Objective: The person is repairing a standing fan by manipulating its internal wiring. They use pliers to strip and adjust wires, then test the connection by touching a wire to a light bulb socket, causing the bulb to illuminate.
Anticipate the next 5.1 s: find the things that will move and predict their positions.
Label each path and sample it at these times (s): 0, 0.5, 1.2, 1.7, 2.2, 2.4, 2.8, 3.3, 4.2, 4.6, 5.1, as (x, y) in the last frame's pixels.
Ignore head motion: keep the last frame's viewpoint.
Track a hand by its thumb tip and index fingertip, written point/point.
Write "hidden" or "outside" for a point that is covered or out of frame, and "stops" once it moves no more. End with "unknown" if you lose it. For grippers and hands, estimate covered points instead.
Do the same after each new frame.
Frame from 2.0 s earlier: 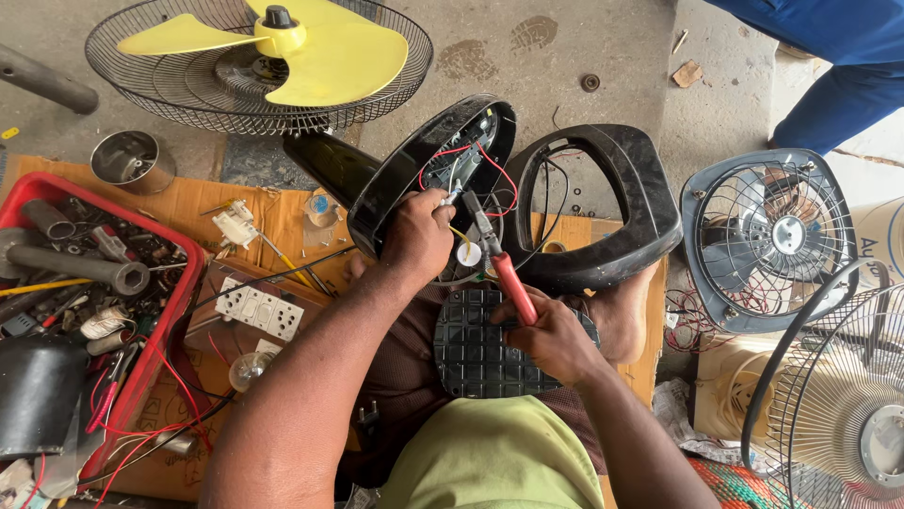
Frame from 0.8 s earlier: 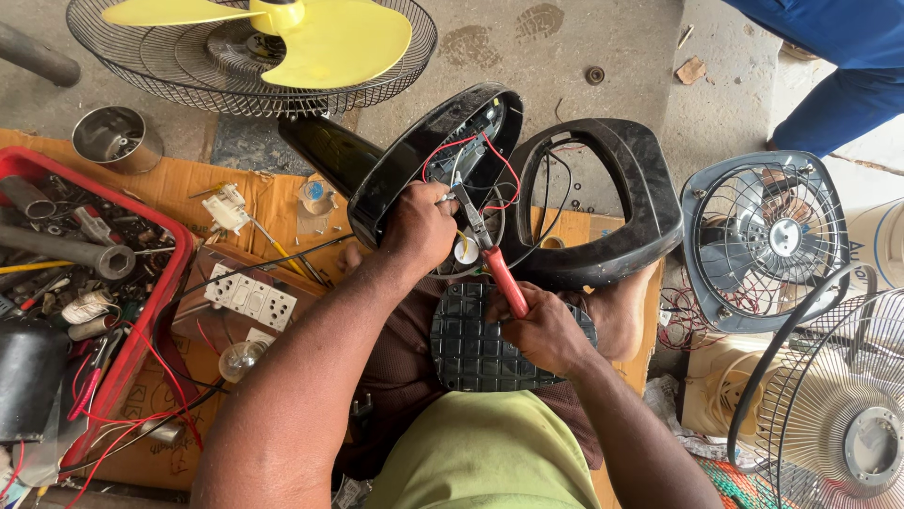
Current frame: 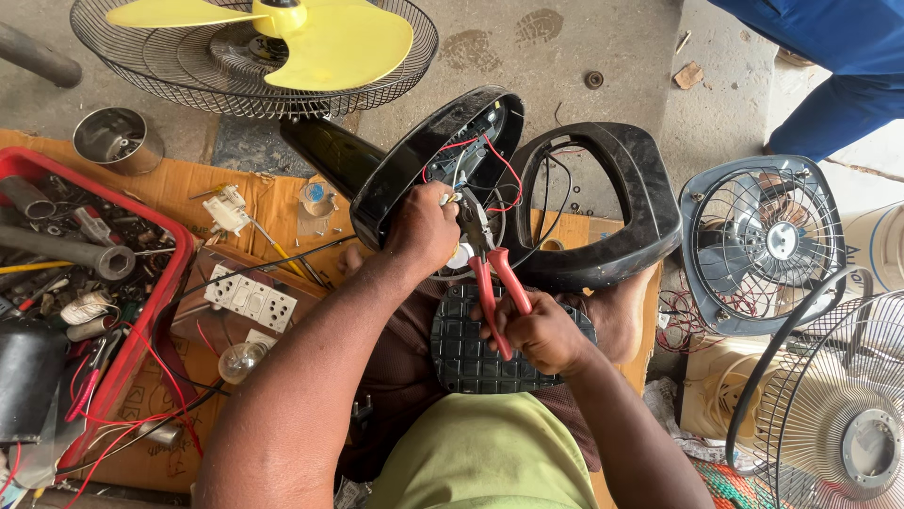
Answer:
red-handled pliers: (489, 259) (482, 262) (480, 261) (498, 259) (528, 262) (507, 245) (497, 239) (569, 229) (497, 218) (484, 215) (492, 225)
white capacitor with thin wires: (458, 254) (456, 256) (455, 255) (458, 257) (474, 227) (477, 229) (474, 230) (470, 231) (466, 226) (466, 230) (469, 233)
left hand: (454, 206)/(450, 194) (455, 208)/(451, 196) (456, 215)/(450, 200) (478, 220)/(455, 207) (446, 200)/(444, 190) (451, 201)/(450, 193) (453, 214)/(449, 220) (443, 208)/(444, 207) (440, 189)/(445, 181) (446, 190)/(452, 184) (474, 217)/(461, 194)
right hand: (510, 343)/(498, 326) (510, 345)/(497, 332) (501, 343)/(495, 324) (515, 343)/(506, 321) (536, 338)/(527, 316) (516, 320)/(509, 304) (509, 309)/(506, 300) (583, 321)/(593, 241) (512, 278)/(518, 241) (496, 273)/(500, 243) (496, 287)/(503, 273)

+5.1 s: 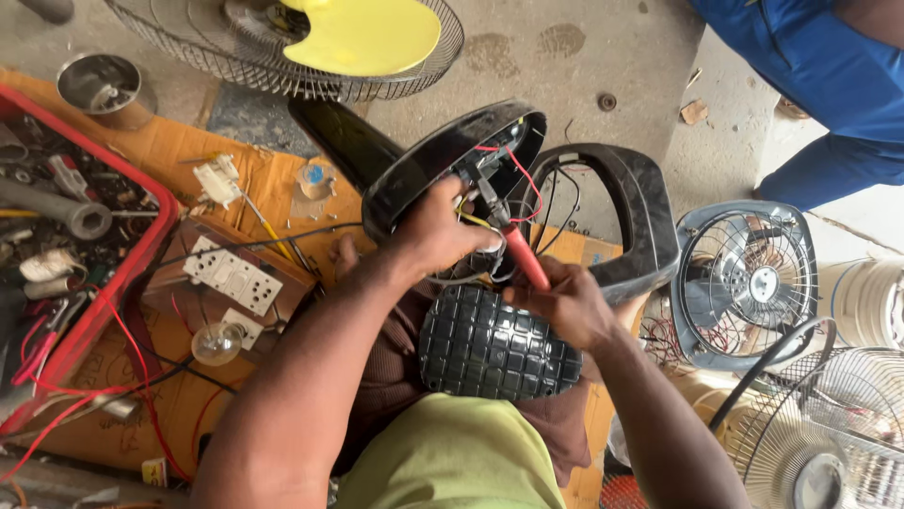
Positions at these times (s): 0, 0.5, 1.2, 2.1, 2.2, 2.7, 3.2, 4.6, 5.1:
red-handled pliers: (513, 236) (697, 207) (577, 229) (505, 229) (501, 232) (482, 243) (483, 244) (580, 247) (560, 327)
white capacitor with thin wires: (489, 240) (470, 246) (478, 252) (478, 243) (475, 248) (442, 254) (440, 256) (472, 232) (462, 254)
left hand: (498, 225)/(486, 200) (477, 237)/(457, 208) (459, 208)/(453, 184) (470, 193)/(466, 199) (468, 187)/(463, 194) (455, 192)/(458, 205) (456, 198)/(454, 207) (470, 214)/(463, 173) (446, 217)/(447, 196)
right hand: (509, 299)/(516, 285) (646, 250)/(633, 234) (566, 306)/(556, 277) (499, 290)/(504, 272) (495, 292)/(499, 274) (490, 316)/(464, 275) (506, 324)/(468, 280) (593, 321)/(550, 257) (595, 409)/(567, 370)

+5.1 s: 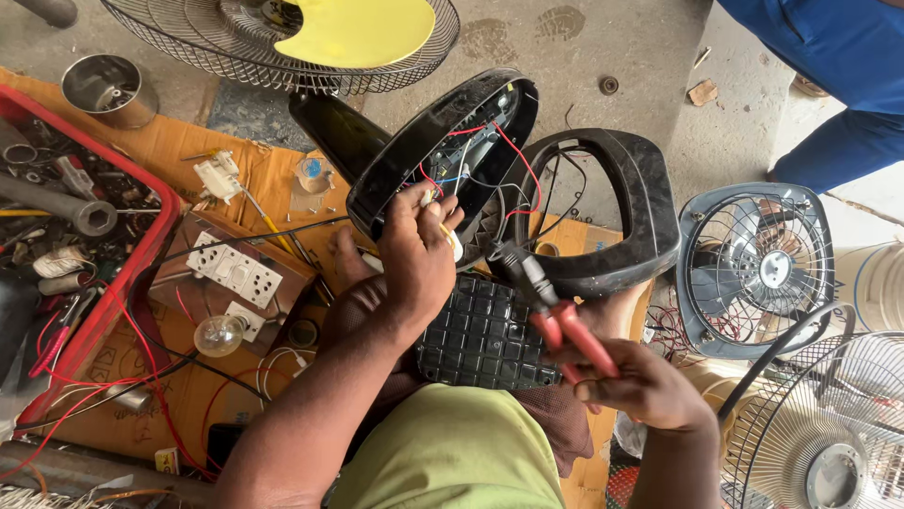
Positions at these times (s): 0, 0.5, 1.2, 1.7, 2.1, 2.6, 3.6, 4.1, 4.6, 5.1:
red-handled pliers: (554, 315) (549, 270) (511, 251) (513, 252) (524, 258) (515, 258) (513, 263) (507, 267) (514, 263) (516, 267)
white capacitor with thin wires: (452, 245) (454, 201) (465, 205) (469, 231) (473, 238) (477, 210) (480, 207) (479, 208) (476, 204) (468, 199)
left hand: (435, 208)/(436, 186) (451, 192)/(453, 180) (459, 196)/(461, 189) (479, 196)/(479, 192) (479, 199)/(476, 199) (480, 202)/(479, 196) (479, 202)/(475, 210) (478, 203)/(472, 213) (490, 220)/(476, 196) (498, 230)/(462, 196)
right hand: (589, 397)/(562, 359) (537, 341)/(534, 313) (505, 312)/(507, 283) (533, 329)/(517, 301) (523, 337)/(512, 307) (517, 338)/(502, 306) (516, 342)/(501, 312) (505, 339)/(500, 338) (517, 337)/(513, 330) (511, 331)/(504, 322)

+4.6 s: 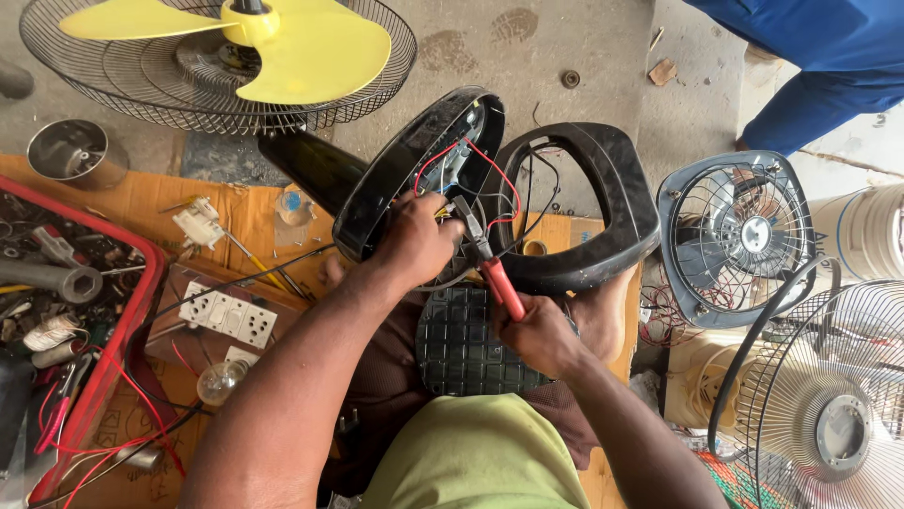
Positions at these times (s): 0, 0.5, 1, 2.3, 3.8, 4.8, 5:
red-handled pliers: (492, 267) (493, 270) (517, 263) (492, 254) (474, 253) (606, 220) (604, 215)
white capacitor with thin wires: (445, 215) (437, 211) (439, 215) (449, 213) (431, 222) (436, 265) (425, 272)
left hand: (461, 228)/(444, 207) (471, 237)/(432, 209) (443, 207)/(441, 202) (448, 217)/(452, 227) (475, 258)/(427, 235) (438, 221)/(442, 224) (436, 221)/(438, 223)
right hand: (505, 338)/(500, 332) (498, 334)/(489, 326) (530, 341)/(515, 323) (511, 331)/(495, 309) (487, 331)/(481, 314) (577, 291)/(574, 259) (605, 276)/(580, 248)

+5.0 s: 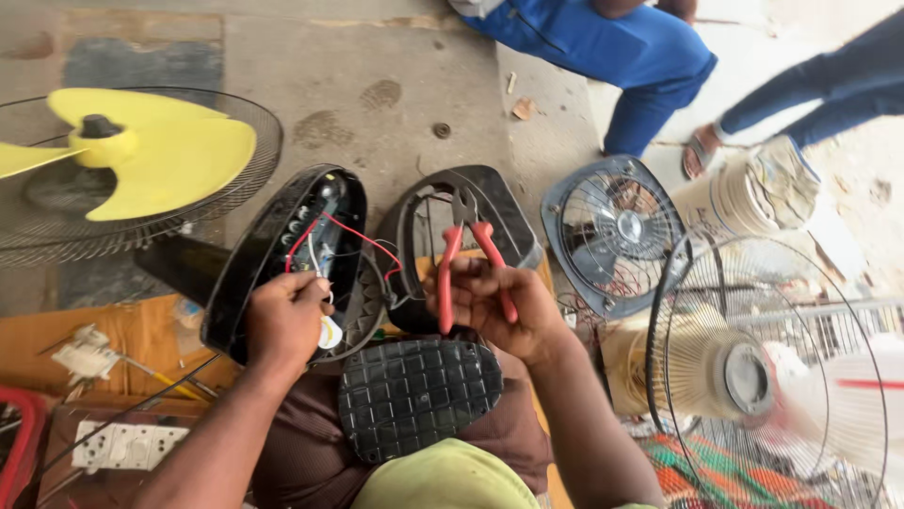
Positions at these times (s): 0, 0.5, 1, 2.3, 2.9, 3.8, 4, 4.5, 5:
red-handled pliers: (468, 236) (488, 283) (404, 291) (404, 314) (397, 317) (393, 320) (394, 320) (391, 316) (381, 310)
right hand: (483, 290)/(457, 270) (459, 352)/(457, 342) (428, 367)/(426, 344) (423, 370)/(416, 356) (416, 370)/(409, 356) (440, 385)/(415, 375) (439, 384)/(422, 377) (440, 383)/(422, 373) (424, 382)/(402, 365)

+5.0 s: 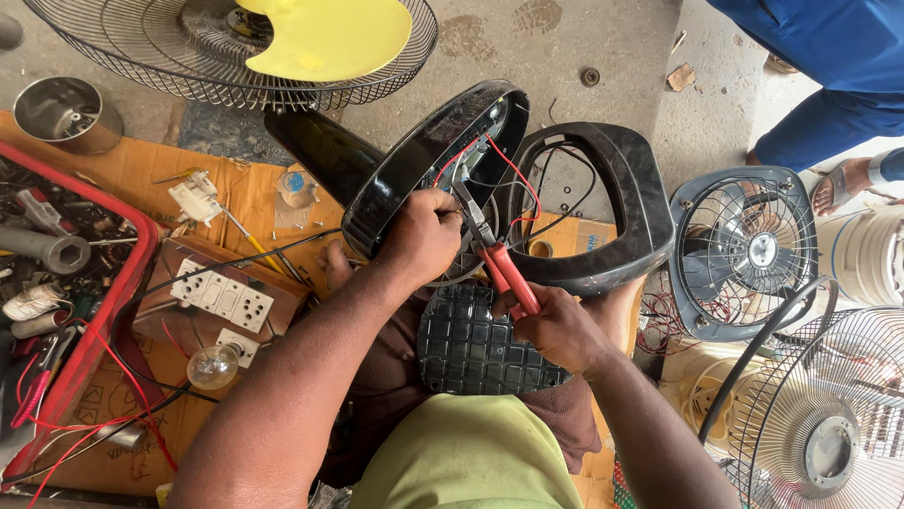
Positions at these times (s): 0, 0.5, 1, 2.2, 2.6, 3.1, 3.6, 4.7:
red-handled pliers: (494, 253) (501, 255) (479, 258) (516, 265) (498, 254) (510, 253) (502, 253) (528, 225)
white capacitor with thin wires: hidden hidden hidden (433, 268) (435, 270) (438, 266) (450, 232) (445, 268)
left hand: (457, 215)/(459, 217) (461, 217)/(453, 228) (449, 197)/(446, 221) (450, 202)/(454, 223) (458, 202)/(457, 225) (477, 203)/(462, 218) (478, 252)/(460, 238) (467, 218)/(434, 226)
right hand: (516, 339)/(498, 314) (526, 328)/(512, 306) (518, 340)/(482, 307) (543, 351)/(507, 316) (508, 325)/(495, 305) (510, 322)/(504, 300) (522, 329)/(502, 300) (511, 317)/(500, 286)

